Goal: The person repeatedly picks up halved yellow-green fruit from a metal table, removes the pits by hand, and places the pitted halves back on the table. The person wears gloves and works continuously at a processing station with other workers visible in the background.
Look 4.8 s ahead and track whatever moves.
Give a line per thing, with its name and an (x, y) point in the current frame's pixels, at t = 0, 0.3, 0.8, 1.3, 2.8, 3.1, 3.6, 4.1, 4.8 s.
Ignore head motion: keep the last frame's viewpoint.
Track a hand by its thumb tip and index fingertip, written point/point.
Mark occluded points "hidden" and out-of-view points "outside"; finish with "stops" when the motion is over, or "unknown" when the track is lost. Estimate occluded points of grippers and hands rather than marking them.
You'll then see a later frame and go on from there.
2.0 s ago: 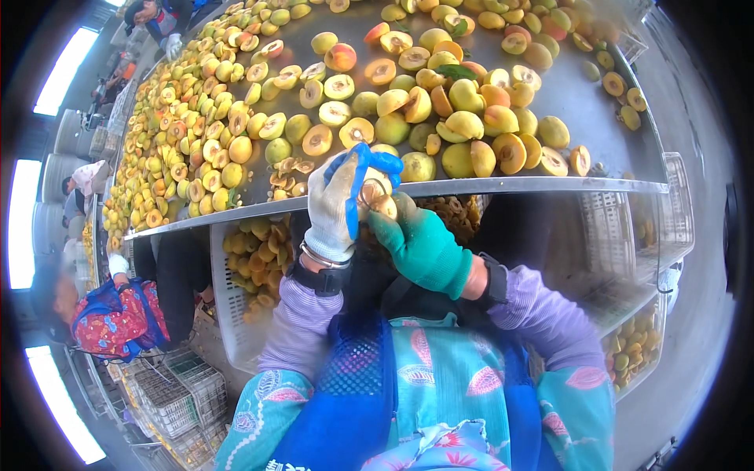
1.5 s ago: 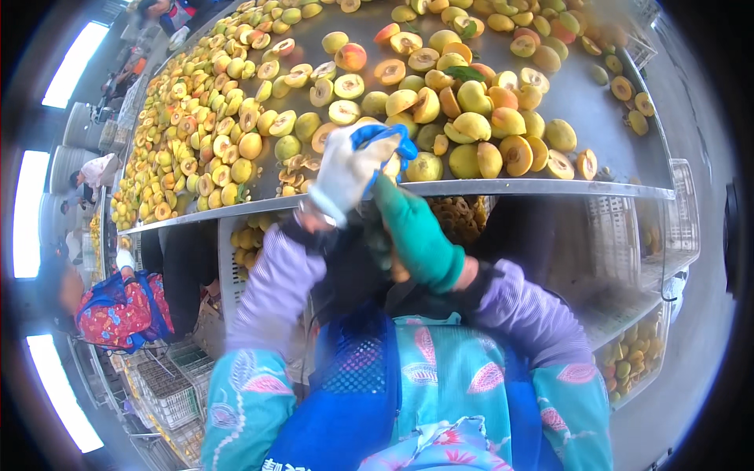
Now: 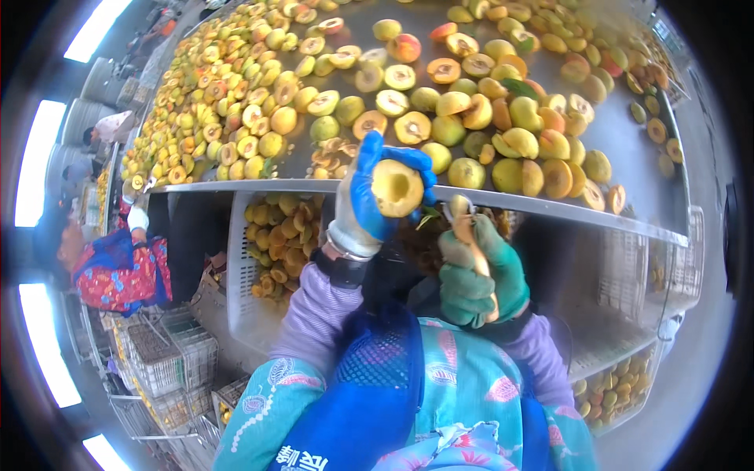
wooden-handled pitting knife: (474, 253) (457, 262) (437, 198) (423, 193) (445, 247) (440, 246) (462, 262) (428, 181) (422, 189)
yellow-green peach half: (324, 130) (324, 130) (368, 149) (407, 179) (441, 192) (447, 193) hidden hidden hidden
orange-fleshed peach half: (369, 125) (369, 125) (369, 125) (369, 125) (369, 125) (369, 125) (369, 125) (371, 133) (418, 167)
left hand: (363, 136)/(416, 159) (311, 150)/(291, 143) (345, 123)/(378, 118) (429, 182)/(428, 167) (463, 154)/(468, 186) (476, 168)/(471, 188) (324, 185)/(316, 168) (395, 137)/(389, 121) (427, 156)/(426, 143)
right hand: (475, 212)/(466, 251) (454, 227)/(443, 253) (426, 203)/(431, 204) (407, 205)/(424, 204) (446, 194)/(429, 230) (446, 197)/(423, 229) (456, 225)/(445, 257) (418, 190)/(429, 184) (409, 197)/(413, 199)

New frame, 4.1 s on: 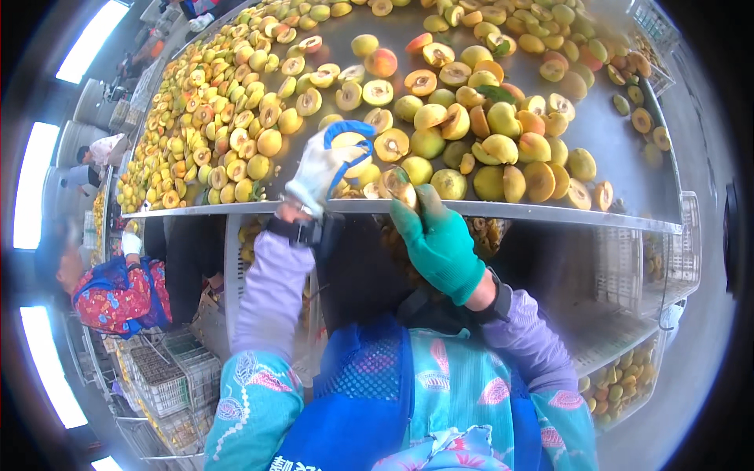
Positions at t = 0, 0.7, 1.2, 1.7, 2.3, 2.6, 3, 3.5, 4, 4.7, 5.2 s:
wooden-handled pitting knife: (406, 197) (401, 205) (407, 209) (426, 249) (432, 248) (433, 275) (438, 246) (404, 214) (409, 225) (429, 254) (426, 259)
orange-fleshed peach half: (350, 153) (396, 185) (412, 187) (431, 189) (428, 189) hidden hidden hidden hidden hidden hidden
yellow peach half: (368, 175) (368, 175) (368, 175) (368, 175) (368, 175) (368, 175) (352, 172) (393, 204) (404, 214) (430, 195) (434, 202)
left hand: (373, 156)/(367, 139) (403, 173)/(402, 160) (415, 161)/(423, 168) (438, 195)/(447, 166) (431, 162)/(442, 171) (317, 195)/(301, 193) (353, 152)/(370, 150) (399, 188)/(412, 172) (420, 210)/(423, 198) (449, 190)/(454, 184) (454, 183)/(456, 199)
right hand: (396, 207)/(409, 199) (388, 214)/(394, 215) (392, 212)/(394, 221) (426, 201)/(407, 237) (428, 200)/(419, 235) (425, 240)/(418, 270) (430, 214)/(419, 234) (390, 222)/(401, 226) (396, 233)/(401, 231) (429, 201)/(408, 237) (427, 206)/(410, 245)

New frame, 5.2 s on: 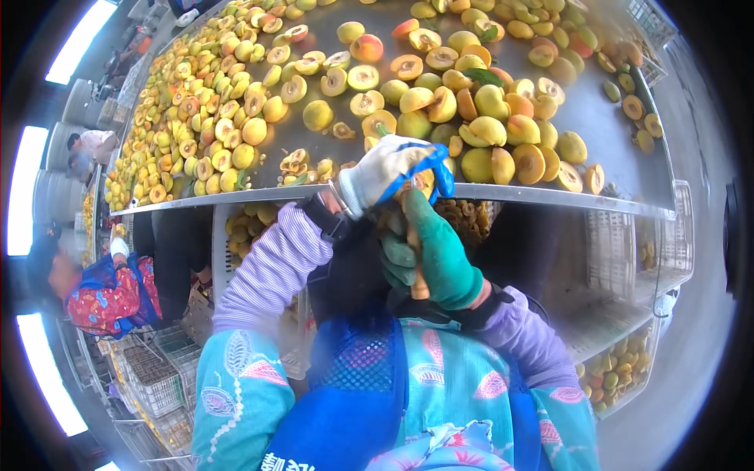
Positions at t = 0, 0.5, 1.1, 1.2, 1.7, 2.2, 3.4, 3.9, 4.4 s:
wooden-handled pitting knife: (413, 241) (425, 251) (440, 187) (418, 181) (403, 186) (401, 192) (398, 243) (404, 237) (427, 250)
yellow peach half: (421, 181) (295, 198) hidden hidden hidden hidden hidden hidden hidden
yellow-orange peach half: (378, 124) (378, 124) (360, 121) (346, 132) (381, 174) (378, 182) (402, 177) (381, 174) hidden
left hand: (441, 162)/(444, 180) (319, 177)/(311, 165) (377, 136)/(369, 110) (358, 129)/(357, 121) (387, 163)/(394, 139) (394, 175)/(394, 149) (414, 168)/(422, 157) (361, 140)/(388, 159) (416, 154)/(396, 141)
right hand: (413, 187)/(396, 227) (412, 200)/(399, 232) (426, 180)/(423, 194) (403, 183)/(406, 188) (392, 189)/(400, 196) (391, 199)/(403, 204) (392, 193)/(376, 227) (400, 190)/(392, 224) (422, 210)/(413, 239)

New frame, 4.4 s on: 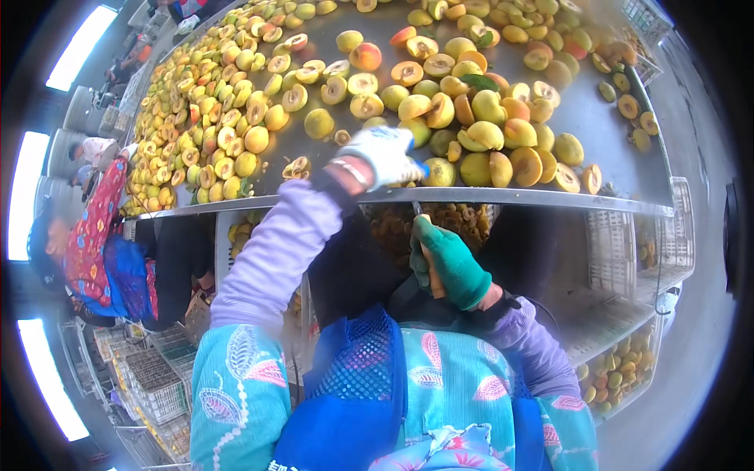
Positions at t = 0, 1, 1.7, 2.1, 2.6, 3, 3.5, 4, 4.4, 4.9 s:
wooden-handled pitting knife: (429, 253) (397, 210) (410, 243) (417, 238) (401, 251) (397, 250) (426, 251) (445, 219) (409, 196) (401, 200)
yellow-green peach half: (404, 172) (390, 193) (409, 177) (392, 177) (389, 182) (385, 180) (294, 216) hidden hidden hidden
green peach half: (375, 124) (375, 124) (375, 124) (375, 124) (375, 124) (375, 124) (375, 124) (386, 124) (399, 170) (404, 176)
left hand: (416, 160)/(397, 147) (405, 189)/(407, 167) (424, 155)/(422, 155) (377, 139)/(411, 161) (392, 151)/(405, 162) (383, 138)/(399, 171) (308, 192)/(308, 203) (382, 129)/(382, 117) (397, 171)/(396, 147) (400, 164)/(406, 154)
right hand: (423, 214)/(414, 243) (386, 220)/(401, 213) (401, 190)/(386, 225) (414, 189)/(408, 222) (394, 197)/(379, 239) (390, 196)/(373, 240) (415, 204)/(404, 235) (437, 192)/(428, 211) (395, 202)/(407, 209) (385, 207)/(396, 207)

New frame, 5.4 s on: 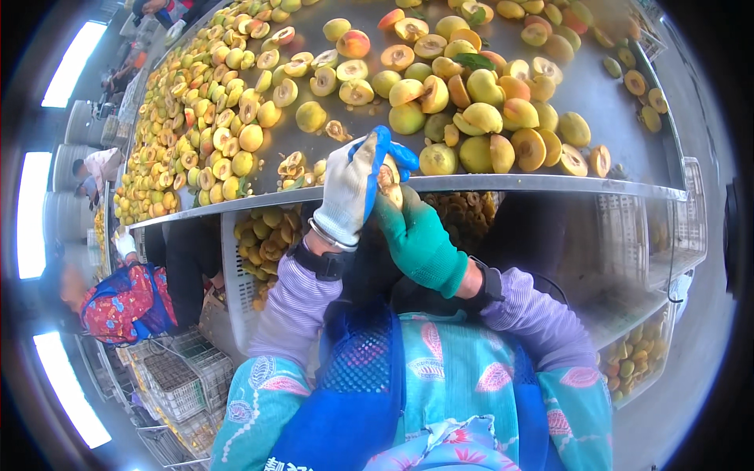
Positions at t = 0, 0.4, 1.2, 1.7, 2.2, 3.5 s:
wooden-handled pitting knife: (394, 195) (401, 186) (405, 228) (391, 235) (407, 259) (385, 189)
green peach half: (388, 174) (404, 162) (386, 166) (358, 173) hidden hidden
yellow-green peach half: (311, 117) (311, 117) (311, 117) (311, 117) (311, 117) (371, 170)
left hand: (386, 136)/(405, 161) (399, 126)/(418, 146) (405, 150)/(419, 141) (381, 129)/(400, 150) (295, 151)/(272, 146) (363, 151)/(369, 146)
right hand: (376, 202)/(381, 205) (382, 184)/(375, 194) (395, 175)/(383, 219) (380, 180)/(364, 224) (384, 223)/(385, 253) (369, 199)/(390, 197)

